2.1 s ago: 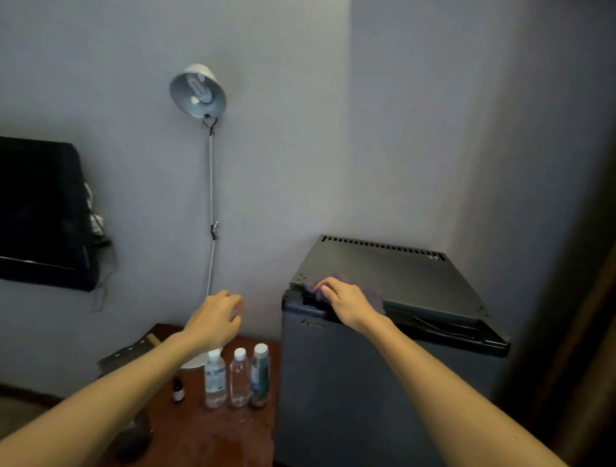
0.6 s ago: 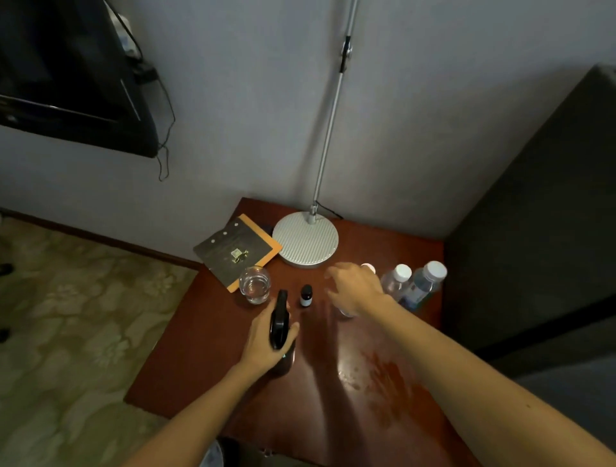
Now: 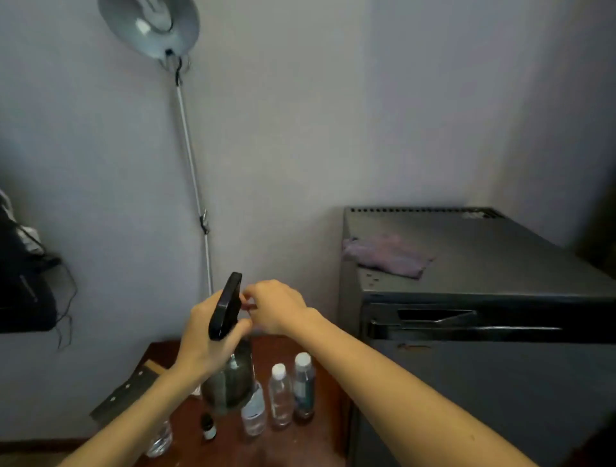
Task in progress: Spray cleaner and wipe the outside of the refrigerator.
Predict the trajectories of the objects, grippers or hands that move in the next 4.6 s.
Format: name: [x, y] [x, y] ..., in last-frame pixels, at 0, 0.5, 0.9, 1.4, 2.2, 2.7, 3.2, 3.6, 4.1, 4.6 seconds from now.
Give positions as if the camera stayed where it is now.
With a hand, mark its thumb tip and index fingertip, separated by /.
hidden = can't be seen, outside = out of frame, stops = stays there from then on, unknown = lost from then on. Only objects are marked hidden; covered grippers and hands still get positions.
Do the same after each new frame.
dark spray bottle: [227, 358] outside outside outside outside outside outside outside [245, 451] [268, 458]
left hand: [252, 321]/[248, 309] outside outside outside outside outside outside outside [244, 438]/[230, 416] [248, 429]/[241, 408]
right hand: [249, 309]/[249, 303] outside/[608, 336] outside outside outside/[615, 356] outside/[615, 409] outside outside [263, 438]/[240, 422] [270, 424]/[254, 411]

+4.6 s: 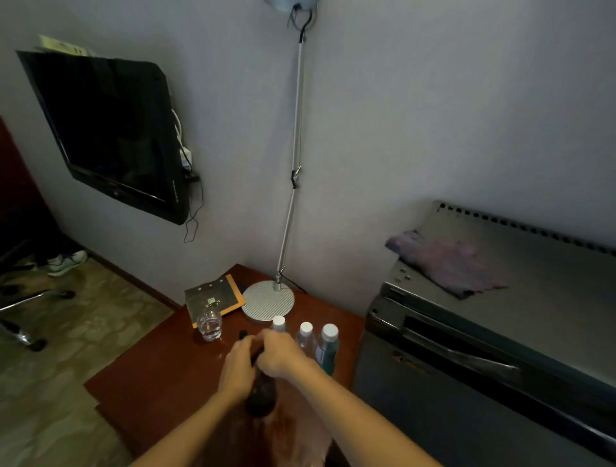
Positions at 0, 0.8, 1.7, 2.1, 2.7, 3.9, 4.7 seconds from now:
purple cleaning cloth: [445, 263] [484, 273] outside outside outside outside outside
dark spray bottle: [260, 385] [293, 390] stops
left hand: [257, 356]/[260, 338] [485, 299]/[507, 295] outside outside outside outside outside
right hand: [263, 357]/[259, 342] [494, 297]/[474, 276] outside outside outside outside outside/[610, 364]

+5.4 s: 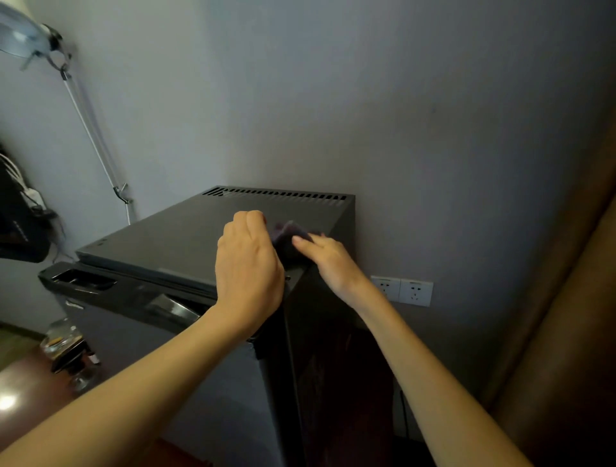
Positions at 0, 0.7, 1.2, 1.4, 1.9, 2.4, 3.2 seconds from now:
purple cleaning cloth: [292, 241] [344, 289] [317, 313] [311, 265] [319, 205] [297, 348] [338, 308]
left hand: [262, 238]/[263, 227] [253, 247]/[262, 231] [262, 245]/[265, 227] [262, 248]/[265, 228] [259, 247]/[262, 228] [265, 247]/[267, 231] [321, 236]/[326, 233]
right hand: [291, 239]/[279, 240] [359, 252]/[344, 264] [310, 306]/[323, 275] [308, 271]/[305, 253] [327, 204]/[319, 202] [290, 353]/[296, 333] [340, 305]/[340, 293]

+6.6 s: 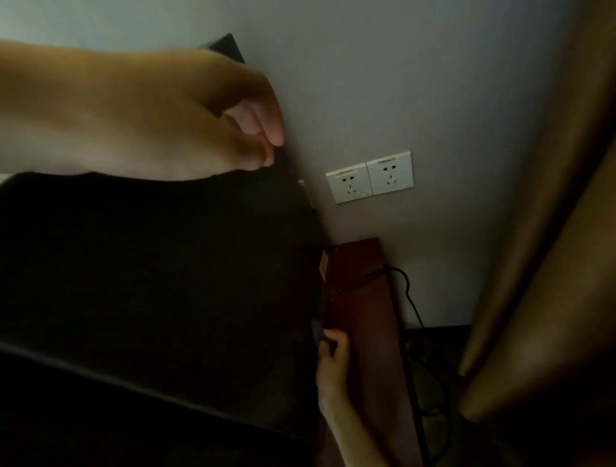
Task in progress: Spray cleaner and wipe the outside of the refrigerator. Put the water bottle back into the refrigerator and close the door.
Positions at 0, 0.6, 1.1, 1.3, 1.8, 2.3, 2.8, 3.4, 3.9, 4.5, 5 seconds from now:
purple cleaning cloth: [321, 334] [323, 299] [235, 366] [23, 293] hidden outside outside [39, 437] [70, 431] [78, 435] [78, 435]
right hand: [321, 345]/[318, 334] [325, 308]/[322, 297] [233, 374]/[228, 344] [20, 294]/outside unknown

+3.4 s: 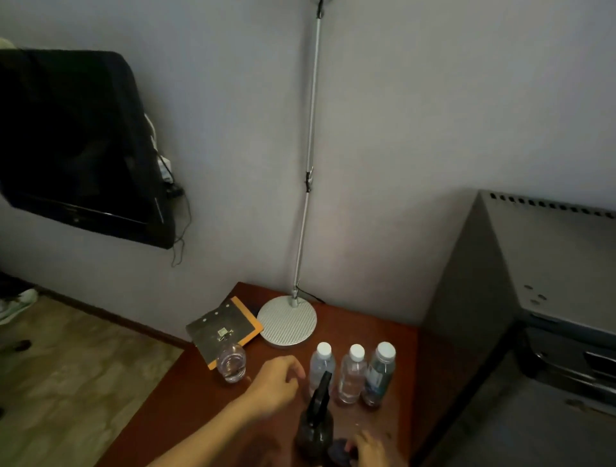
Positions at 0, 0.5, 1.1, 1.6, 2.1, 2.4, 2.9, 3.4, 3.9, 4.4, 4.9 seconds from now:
purple cleaning cloth: [340, 452] [348, 454] [365, 461] stops
mini refrigerator door: [539, 424] [539, 424] [539, 424] [539, 424] [594, 436] [588, 445] outside outside outside outside outside
left hand: [290, 377]/[305, 379] [298, 380]/[310, 384] [360, 381]/[377, 392] [561, 401]/[566, 369] [550, 418]/[570, 351] [544, 414]/[579, 363] outside unknown
right hand: [344, 440]/[326, 435] [362, 448]/[354, 435] [403, 447]/[388, 425] outside/[615, 371] [584, 372]/outside [586, 358]/outside outside unknown

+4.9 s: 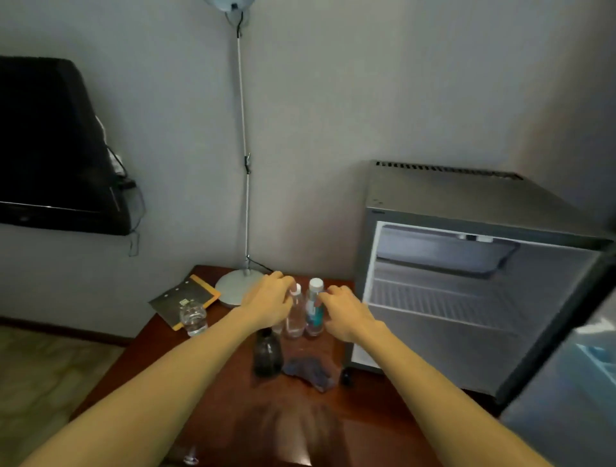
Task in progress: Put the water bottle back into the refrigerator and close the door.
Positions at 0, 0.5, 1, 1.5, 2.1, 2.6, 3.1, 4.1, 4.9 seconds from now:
mini refrigerator door: [573, 395] [573, 395] [573, 395] [573, 395] [573, 395] [573, 395] [573, 395] [573, 395] outside
water bottle with white label: [276, 323] [269, 314] [276, 305] [291, 274] [392, 316] [408, 282] [408, 275] stops
clear unlabeled water bottle: [295, 312] [290, 306] [292, 304] [308, 303] [461, 332] [458, 284] [450, 276] [467, 278] [467, 278]
water bottle with teal label: [315, 308] [306, 307] [311, 312] [336, 317] [501, 358] [491, 294] [483, 282] [506, 283] [506, 283]
left hand: [290, 292]/[293, 287] [273, 298]/[277, 293] [282, 288]/[285, 285] [297, 260]/[299, 251] [406, 303]/[412, 293] [419, 264]/[423, 260] [431, 249]/[428, 246] [442, 292]/[446, 279] outside
right hand: [325, 315]/[321, 297] [301, 298]/[293, 286] [302, 294]/[299, 290] [322, 281]/[316, 270] [456, 305]/[463, 287] [461, 269]/[467, 251] [444, 250]/[454, 249] [506, 298]/[506, 270] outside

